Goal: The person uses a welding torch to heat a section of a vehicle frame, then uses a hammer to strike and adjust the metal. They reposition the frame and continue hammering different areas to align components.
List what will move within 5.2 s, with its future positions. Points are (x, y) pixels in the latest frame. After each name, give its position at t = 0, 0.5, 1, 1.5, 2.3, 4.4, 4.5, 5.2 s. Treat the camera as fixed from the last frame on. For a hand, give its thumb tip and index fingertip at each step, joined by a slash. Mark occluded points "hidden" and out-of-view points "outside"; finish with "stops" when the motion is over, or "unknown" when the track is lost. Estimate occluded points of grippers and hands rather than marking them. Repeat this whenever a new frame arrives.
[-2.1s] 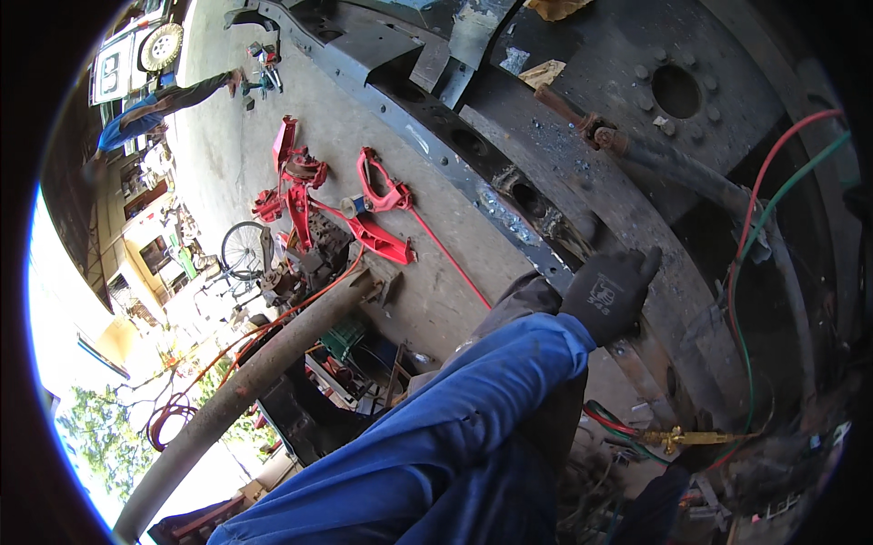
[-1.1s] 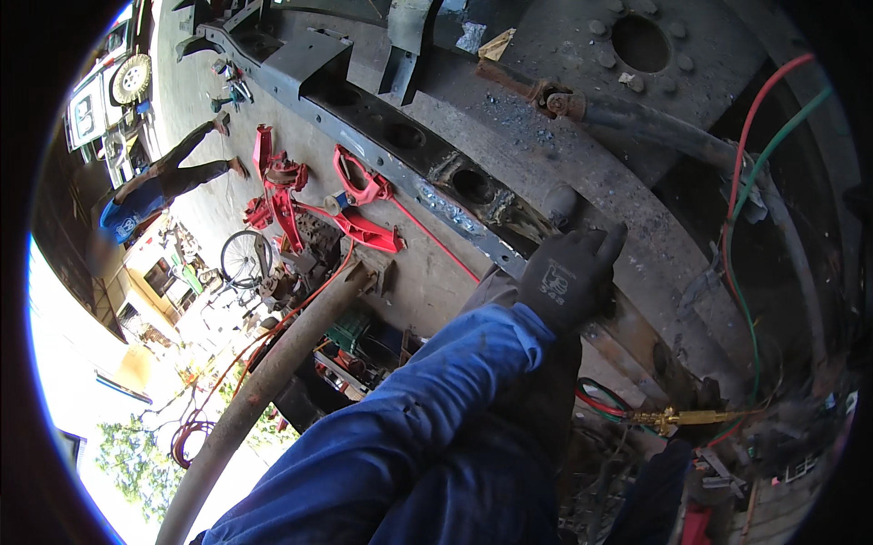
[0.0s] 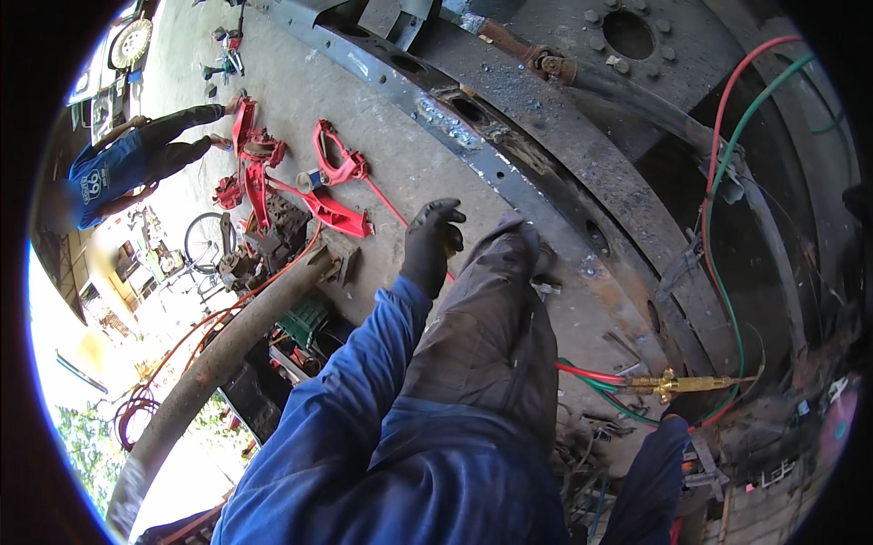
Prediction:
steel vehicle chassis frame: (525, 184) (514, 189) (511, 197) (510, 197) (507, 188) (522, 181) stops
left hand: (445, 207)/(457, 202) (468, 157)/(461, 138) (448, 159)/(451, 149) (445, 154)/(444, 144) (448, 272)/(450, 265) (618, 229)/(626, 206) (618, 229)/(626, 207) (619, 214)/(621, 199)

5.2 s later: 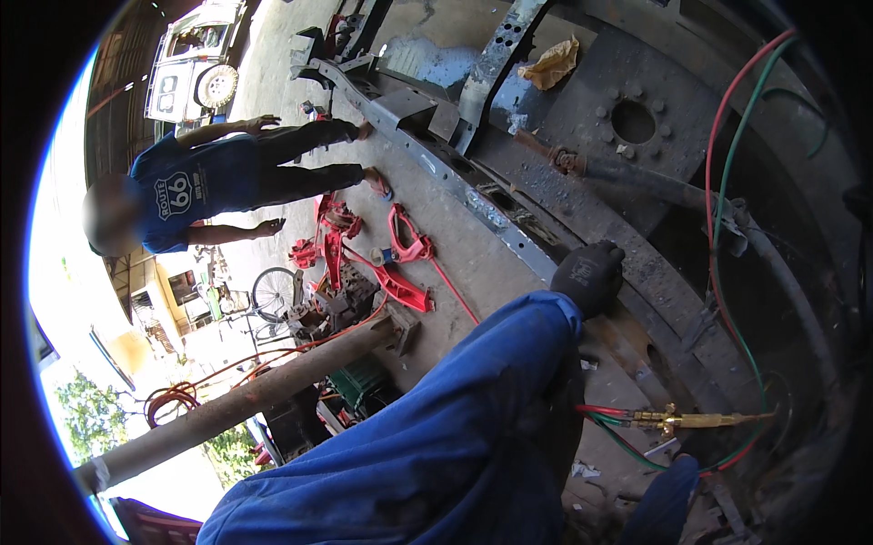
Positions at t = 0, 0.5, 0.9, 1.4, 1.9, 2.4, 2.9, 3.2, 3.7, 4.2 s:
right hand: (720, 420)/(737, 419) (718, 413)/(732, 412) (714, 414)/(723, 417) (708, 411)/(717, 415) stops

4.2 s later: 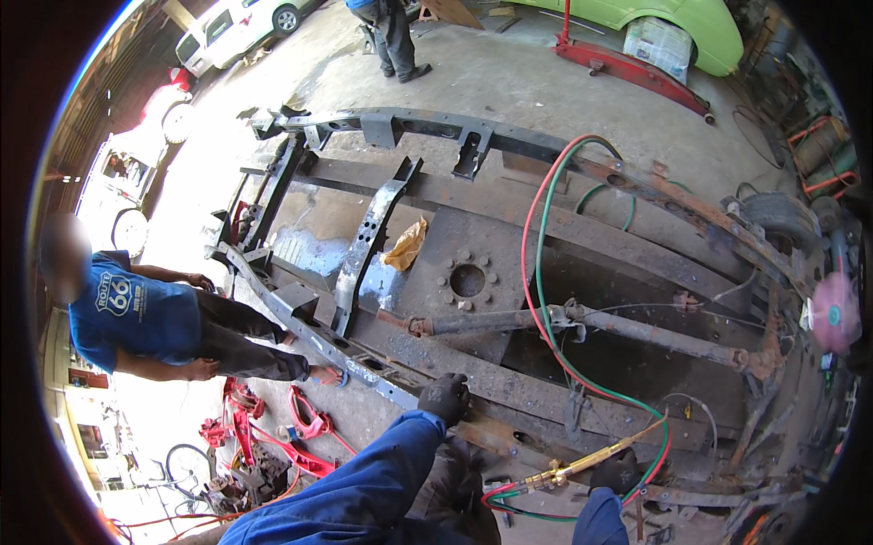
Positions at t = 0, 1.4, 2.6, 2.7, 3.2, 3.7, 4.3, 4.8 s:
right hand: (622, 448)/(622, 453) (620, 448)/(621, 453) (619, 448)/(620, 453) (620, 451)/(622, 453) (619, 452)/(623, 453) (622, 451)/(624, 454) (622, 471)/(628, 464) (552, 488)/(580, 483)

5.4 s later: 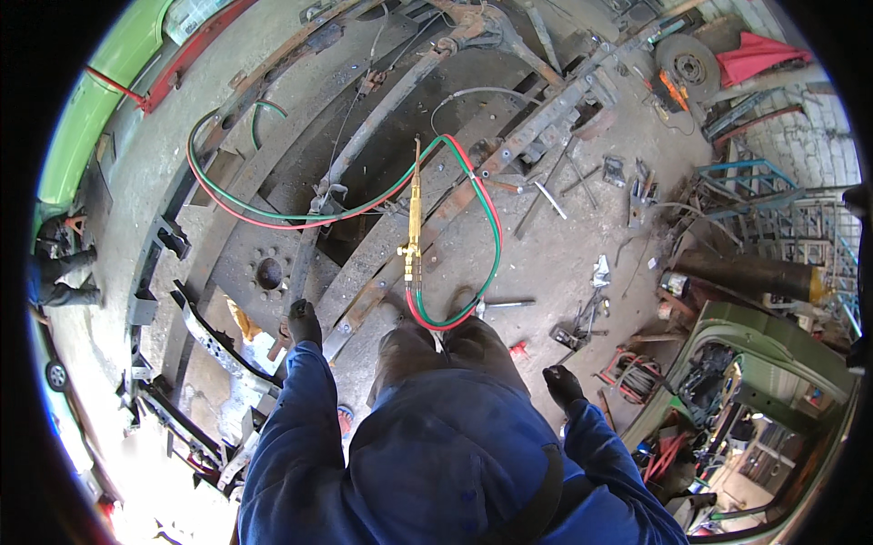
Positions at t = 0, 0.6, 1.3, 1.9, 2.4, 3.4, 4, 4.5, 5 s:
left hand: (307, 303)/(305, 300) (375, 320)/(367, 311) (369, 354)/(368, 347) (372, 388)/(371, 381) (391, 369)/(389, 364) (351, 311)/(344, 312) (560, 206)/(552, 202) (628, 170)/(618, 168) (599, 147)/(591, 149)
right hand: (544, 370)/(550, 370) (554, 319)/(552, 317) (551, 324)/(550, 324) (533, 308)/(532, 297) (543, 277)/(540, 279) (585, 338)/(576, 342) (648, 286)/(636, 293) (627, 330)/(620, 331) (679, 263)/(674, 262)

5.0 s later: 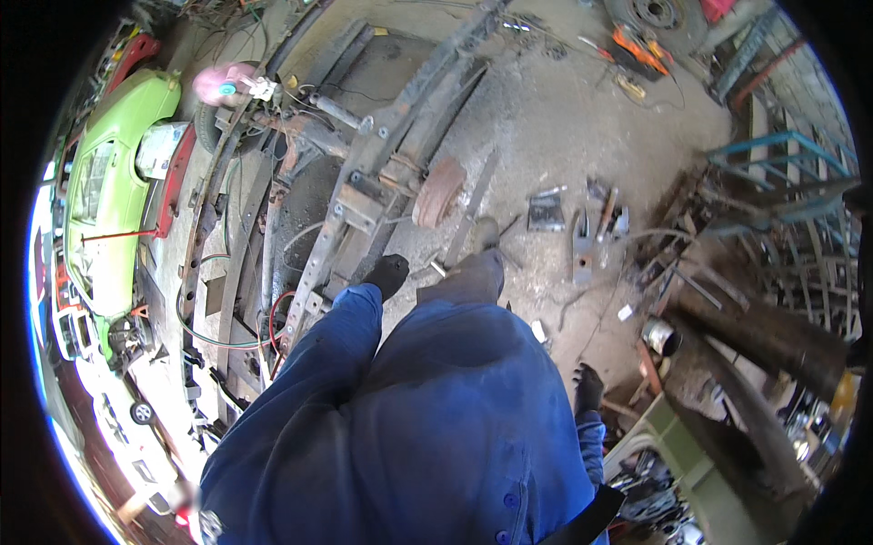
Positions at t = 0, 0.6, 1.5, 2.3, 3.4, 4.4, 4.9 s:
left hand: (406, 265)/(403, 266) (415, 275)/(418, 275) (425, 301)/(417, 304) (301, 305)/(296, 294) (288, 290)/(284, 283) (284, 290)/(279, 285) unknown
right hand: (582, 368)/(580, 363) (607, 330)/(602, 333) (634, 246)/(631, 246) (454, 245)/(455, 235) (395, 172)/(405, 171) (374, 171)/(380, 154) (381, 169)/(369, 164)

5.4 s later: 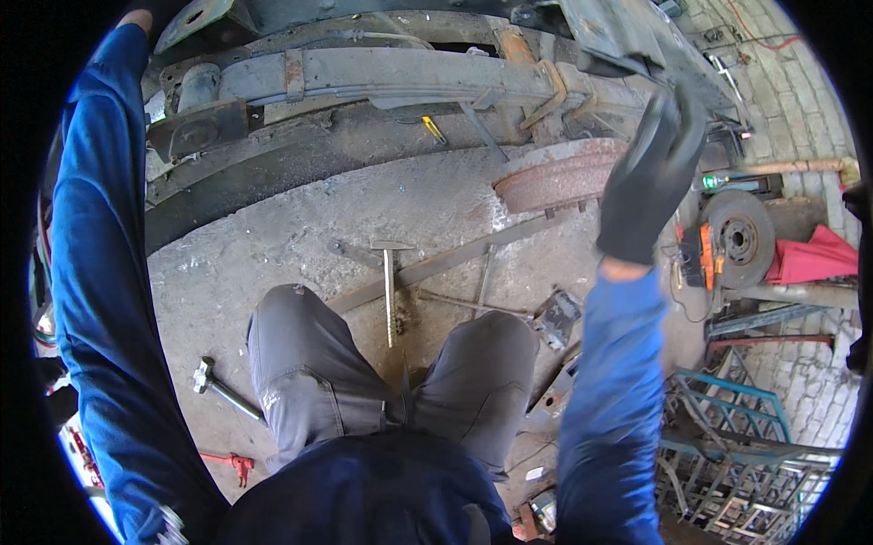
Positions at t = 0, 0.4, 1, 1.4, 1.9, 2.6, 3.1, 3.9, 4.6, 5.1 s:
right hand: (638, 111)/(659, 94) (383, 331)/(393, 302) (376, 337)/(382, 306) (392, 334)/(394, 308) (399, 321)/(403, 300) (398, 287)/(406, 279) (385, 270)/(392, 259) (405, 269)/(408, 267) (547, 250)/(548, 233) outside

